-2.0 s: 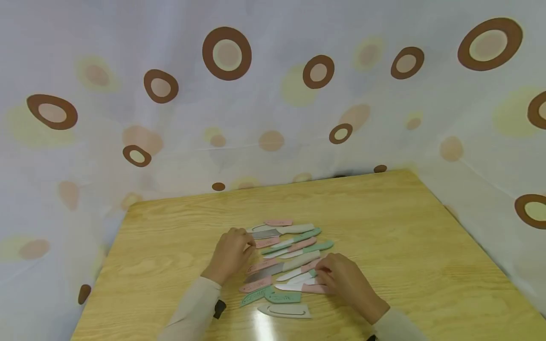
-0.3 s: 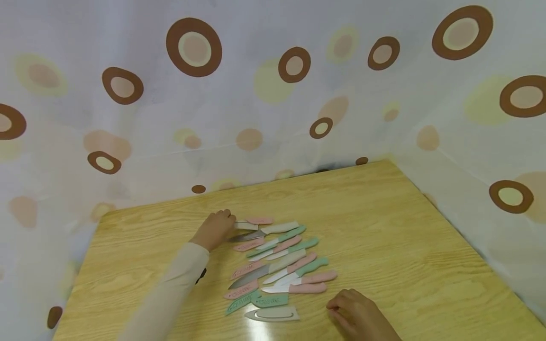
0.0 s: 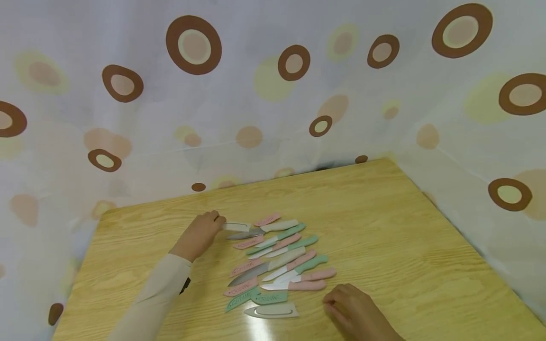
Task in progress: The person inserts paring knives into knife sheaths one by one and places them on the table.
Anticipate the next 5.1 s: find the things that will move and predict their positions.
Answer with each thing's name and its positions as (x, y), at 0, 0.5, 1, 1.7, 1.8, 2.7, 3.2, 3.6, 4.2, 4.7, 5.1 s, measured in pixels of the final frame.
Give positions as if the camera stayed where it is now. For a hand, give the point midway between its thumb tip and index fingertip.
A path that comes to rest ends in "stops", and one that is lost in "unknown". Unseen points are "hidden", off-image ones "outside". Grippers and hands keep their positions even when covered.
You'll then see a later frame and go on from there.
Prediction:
cream knife sheath: (236, 227) (242, 228) (240, 235) (239, 235) (239, 235) (238, 237) (235, 238) (239, 249) (256, 250) (263, 253) (309, 218)
cream-handled steel knife: (268, 266) (268, 266) (267, 265) (268, 264) (270, 260) (301, 244) (299, 242) (293, 246) (278, 249) (283, 256) (322, 235)
left hand: (230, 225) (237, 227) (234, 234) (233, 234) (233, 233) (233, 237) (231, 238) (233, 245) (249, 248) (252, 246) (244, 252)
right hand: (329, 300) (295, 263) (281, 257) (285, 255) (287, 253) (316, 244) (314, 243) (307, 244) (292, 251) (295, 261) (331, 242)

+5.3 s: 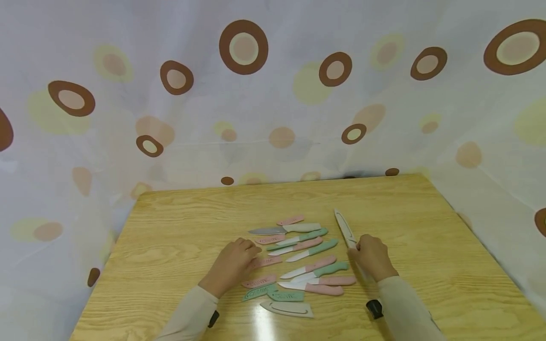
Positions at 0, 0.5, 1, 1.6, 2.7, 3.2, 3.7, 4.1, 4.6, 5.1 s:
pink knife sheath: (291, 220) (291, 220) (291, 220) (295, 218) (294, 203) (280, 217) (266, 234) (265, 236) stops
left hand: (266, 253) (263, 259) (279, 234) (297, 218) (300, 205) (287, 216) (273, 234) (271, 237) (270, 240) (267, 240)
right hand: (359, 250) (356, 247) (359, 249) (355, 275) (335, 272) (317, 246) (310, 242) (309, 247) stops

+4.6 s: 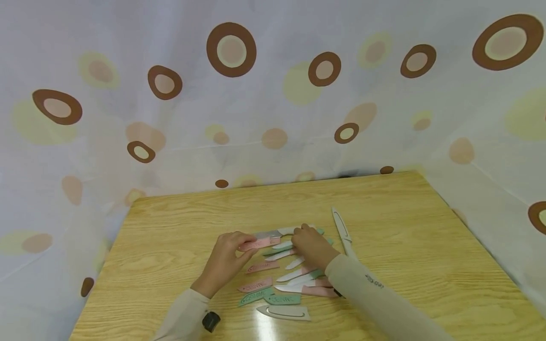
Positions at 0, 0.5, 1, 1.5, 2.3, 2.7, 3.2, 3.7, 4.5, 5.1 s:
pink knife sheath: (258, 243) (256, 242) (260, 241) (262, 241) (265, 241) (278, 250) (281, 251) (282, 240) (352, 225) (352, 225)
pink-handled paring knife: (291, 251) (294, 250) (302, 236) (308, 241) (308, 243) (297, 248) (296, 252) (300, 246) (359, 239) (358, 238)
left hand: (265, 243) (261, 243) (266, 242) (268, 242) (272, 242) (281, 248) (283, 248) (275, 241) (264, 253) (266, 254)
right hand: (302, 248) (303, 250) (314, 237) (322, 241) (321, 241) (313, 253) (308, 254) (317, 248) (366, 245) (364, 242)

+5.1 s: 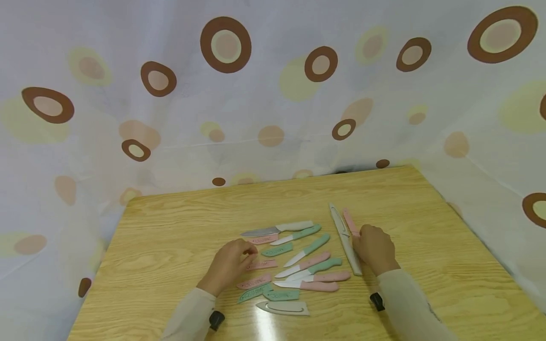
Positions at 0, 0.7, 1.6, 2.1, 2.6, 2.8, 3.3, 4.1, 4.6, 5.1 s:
pink knife sheath: (264, 239) (266, 238) (267, 237) (267, 228) (264, 229) (264, 231) (264, 233) (268, 235) (274, 242) (275, 244)
pink-handled paring knife: (317, 278) (317, 278) (317, 278) (317, 278) (315, 277) (316, 278) (321, 279) (329, 252) (320, 248) (318, 249)
left hand: (264, 251) (268, 239) (269, 241) (267, 230) (265, 230) (265, 231) (264, 235) (267, 236) (271, 240) (273, 241)
right hand: (361, 237) (349, 263) (345, 275) (341, 272) (332, 274) (333, 276) (339, 277) (346, 254) (337, 250) (336, 248)

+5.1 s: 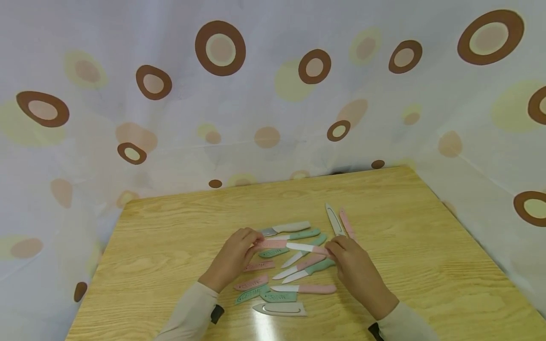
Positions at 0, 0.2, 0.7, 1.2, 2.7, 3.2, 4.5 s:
pink knife sheath: (271, 244) (271, 244) (284, 251) (284, 252) (353, 221) stops
pink-handled paring knife: (314, 249) (313, 247) (303, 253) (302, 254) (361, 235) stops
left hand: (269, 242) (270, 244) (280, 248) (278, 247) (264, 261) stops
right hand: (332, 248) (330, 249) (321, 255) (318, 254) (368, 241) (372, 236) (339, 275)

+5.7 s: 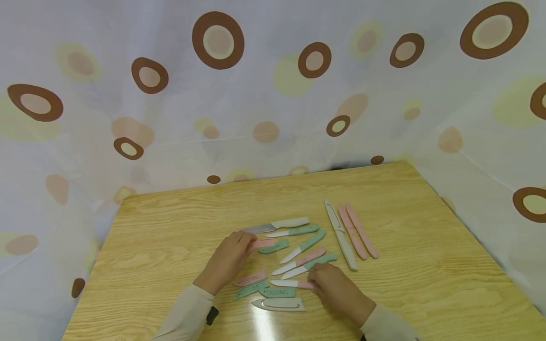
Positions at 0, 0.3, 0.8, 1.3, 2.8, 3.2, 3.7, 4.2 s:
pink knife sheath: (261, 243) (260, 243) (260, 244) (261, 246) (271, 248) (271, 249) (334, 212) (365, 215)
pink-handled paring knife: (299, 284) (300, 284) (304, 249) (300, 251) (291, 250) (291, 251) (351, 223) (377, 229)
left hand: (263, 241) (262, 242) (262, 242) (264, 244) (272, 245) (272, 246) (259, 266) (261, 274)
right hand: (313, 283) (313, 283) (320, 253) (317, 251) (308, 251) (310, 249) (362, 228) (385, 236)

